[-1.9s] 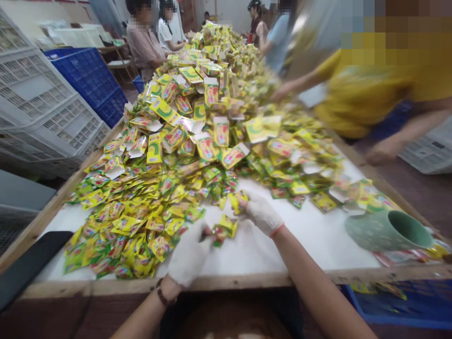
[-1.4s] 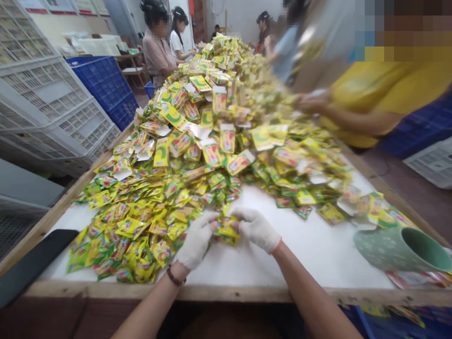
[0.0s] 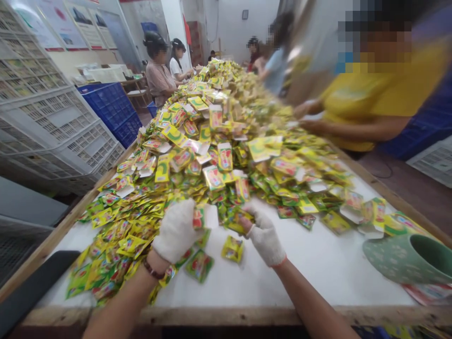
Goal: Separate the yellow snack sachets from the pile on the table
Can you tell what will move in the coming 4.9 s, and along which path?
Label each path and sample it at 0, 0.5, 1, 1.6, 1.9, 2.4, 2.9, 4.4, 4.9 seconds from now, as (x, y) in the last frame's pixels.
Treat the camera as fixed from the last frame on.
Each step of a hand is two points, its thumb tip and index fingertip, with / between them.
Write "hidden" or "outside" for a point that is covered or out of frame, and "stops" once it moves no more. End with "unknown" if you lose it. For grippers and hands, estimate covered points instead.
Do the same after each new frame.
small yellow watermelon-print box: (203, 218) (220, 236) (220, 241) (227, 237) (230, 241) (234, 243) (247, 253) (259, 284) (259, 284)
bunch of yellow snack sachets: (242, 221) (233, 234) (233, 237) (242, 236) (243, 239) hidden hidden hidden hidden
bunch of yellow snack sachets: hidden hidden hidden hidden hidden hidden hidden (236, 228) (247, 225)
left hand: (198, 222)/(194, 207) (216, 239)/(215, 228) (216, 241)/(219, 228) (223, 238)/(223, 222) (226, 241)/(227, 226) (232, 243)/(230, 226) (246, 254)/(247, 240) (235, 222)/(232, 227) (215, 193)/(216, 191)
right hand: (239, 217)/(239, 213) (232, 228)/(229, 228) (236, 238)/(233, 236) (247, 234)/(245, 229) (243, 234)/(240, 230) (244, 243)/(244, 233) (262, 264)/(258, 247) (237, 225)/(247, 228) (243, 217)/(241, 216)

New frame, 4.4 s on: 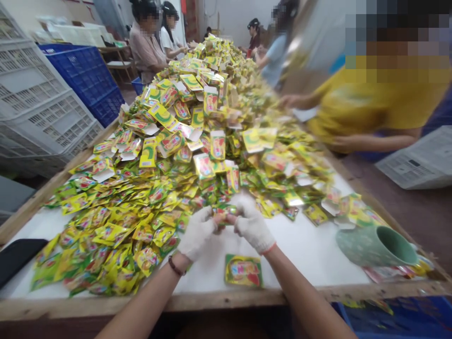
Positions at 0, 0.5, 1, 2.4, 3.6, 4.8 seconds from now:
small yellow watermelon-print box: (204, 167) (203, 165) (201, 172) (220, 223) (227, 223) (297, 267)
small yellow watermelon-print box: hidden hidden (218, 196) (216, 248) stops
bunch of yellow snack sachets: (225, 218) (237, 215) (239, 213) (233, 223) hidden hidden
left hand: (225, 212)/(222, 216) (206, 182)/(207, 179) (199, 186)/(195, 173) (213, 232)/(216, 214) (228, 226)/(220, 202) (185, 220)/(180, 221)
right hand: (227, 214)/(236, 218) (233, 207)/(231, 206) (240, 209)/(236, 202) (231, 223)/(229, 219) (234, 222)/(227, 225) (245, 211)/(251, 205)

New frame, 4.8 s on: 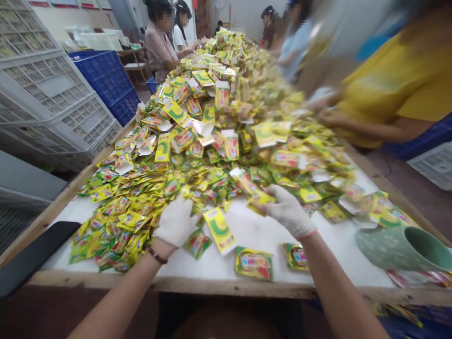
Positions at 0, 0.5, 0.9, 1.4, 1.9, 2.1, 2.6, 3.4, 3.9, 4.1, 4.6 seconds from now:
small yellow watermelon-print box: (220, 231) (220, 231) (220, 231) (220, 231) (231, 227) (225, 222) (236, 219) (229, 220) (232, 217) (228, 214) (233, 223)
bunch of yellow snack sachets: (262, 202) (223, 216) (225, 215) (231, 210) (247, 205) (255, 198) (260, 196) (247, 207) (243, 209) (239, 208) hidden
left hand: (196, 212)/(192, 212) (214, 213)/(204, 218) (220, 207)/(218, 209) (231, 212)/(224, 209) (212, 228)/(227, 223) (217, 216)/(222, 208) (227, 219)/(229, 215) (231, 224)/(226, 210) (230, 222)/(228, 205) (229, 220)/(227, 203) (235, 229)/(234, 209)
right hand: (255, 204)/(261, 199) (228, 210)/(232, 213) (234, 209)/(239, 211) (235, 205)/(239, 200) (244, 199)/(245, 199) (254, 193)/(254, 200) (258, 189)/(259, 198) (241, 205)/(240, 205) (244, 208)/(240, 208) (243, 207)/(241, 206) (244, 226)/(236, 232)

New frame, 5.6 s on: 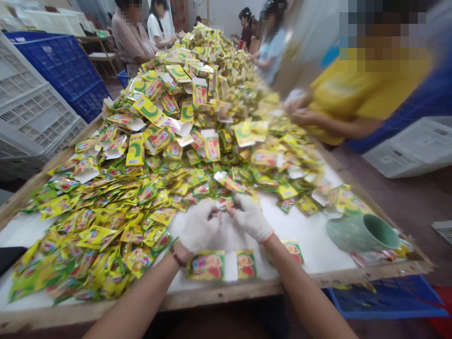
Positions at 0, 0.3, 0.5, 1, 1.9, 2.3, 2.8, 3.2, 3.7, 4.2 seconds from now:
small yellow watermelon-print box: (230, 183) (230, 183) (230, 183) (230, 183) (230, 183) (234, 185) (226, 217) (225, 214) (227, 219) (223, 213)
bunch of yellow snack sachets: (225, 204) (224, 209) (225, 209) (250, 207) (238, 207) (263, 199) (249, 199) (243, 204) (234, 206) hidden
left hand: (220, 212)/(220, 215) (222, 205)/(220, 214) (225, 206)/(223, 211) (216, 202)/(212, 203) (231, 199)/(226, 203) (238, 187)/(238, 194) (223, 226)/(216, 209) (220, 223)/(217, 207) (225, 226)/(227, 214) (220, 221)/(219, 208)
right hand: (227, 207)/(231, 209) (224, 210)/(227, 207) (226, 204)/(227, 206) (250, 207)/(257, 203) (236, 202)/(236, 197) (263, 188)/(265, 188) (245, 193)/(250, 189) (240, 197)/(242, 200) (233, 201)/(232, 207) (233, 208)/(227, 207)

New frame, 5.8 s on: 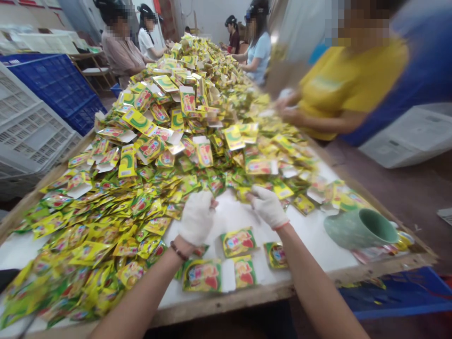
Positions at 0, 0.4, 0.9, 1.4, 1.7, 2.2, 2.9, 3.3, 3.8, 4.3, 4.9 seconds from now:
small yellow watermelon-print box: (203, 153) (203, 153) (203, 153) (204, 157) (213, 218) (220, 220) (220, 217) (218, 219) (215, 215) stops
bunch of yellow snack sachets: (244, 195) (222, 203) (231, 199) (241, 193) (237, 200) (228, 208) (228, 212) (229, 216) (227, 208) (226, 210) hidden
left hand: (212, 203)/(214, 207) (214, 200)/(208, 202) (213, 174)/(209, 172) (207, 174)/(196, 145) (212, 221)/(213, 207) (217, 226)/(216, 208) (218, 221)/(216, 208) (219, 223)/(216, 210) (214, 223)/(212, 204) (214, 224)/(214, 205) (218, 225)/(216, 205)
right hand: (247, 194)/(248, 201) (225, 200)/(228, 206) (228, 194)/(229, 192) (241, 190)/(242, 186) (238, 195)/(237, 191) (229, 201)/(226, 206) (227, 207)/(225, 208) (229, 213)/(225, 213) (233, 203)/(232, 205) (226, 212)/(229, 209) (220, 220)/(212, 210)

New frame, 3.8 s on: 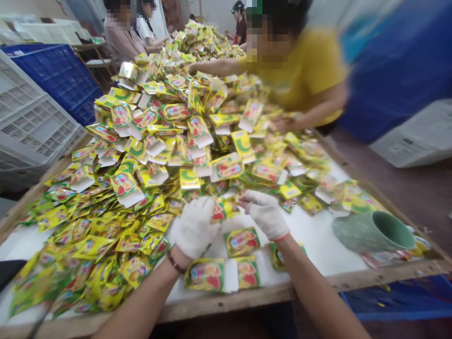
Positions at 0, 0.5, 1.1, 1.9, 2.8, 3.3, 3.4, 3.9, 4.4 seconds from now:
small yellow watermelon-print box: (218, 213) (219, 214) (219, 215) (242, 251) stops
small yellow watermelon-print box: (189, 179) (189, 179) (189, 179) (189, 179) (189, 179) (189, 179) (189, 179) (177, 178) (208, 199)
bunch of yellow snack sachets: hidden hidden hidden hidden (219, 208) (223, 213) (224, 212) (233, 204) (222, 208)
left hand: (217, 220)/(215, 201) (216, 222)/(217, 203) (221, 223)/(220, 203) (220, 218)/(222, 216) (209, 207)/(206, 202) (223, 212)/(220, 209) (223, 213)/(222, 210) (171, 185)/(176, 179) (209, 191)/(206, 188)
right hand: (237, 201)/(236, 202) (230, 210)/(233, 207) (224, 219)/(215, 208) (241, 203)/(236, 202) (232, 210)/(229, 204) (224, 211)/(223, 213) (223, 210)/(222, 206) (230, 204)/(226, 199) (224, 214)/(213, 208)

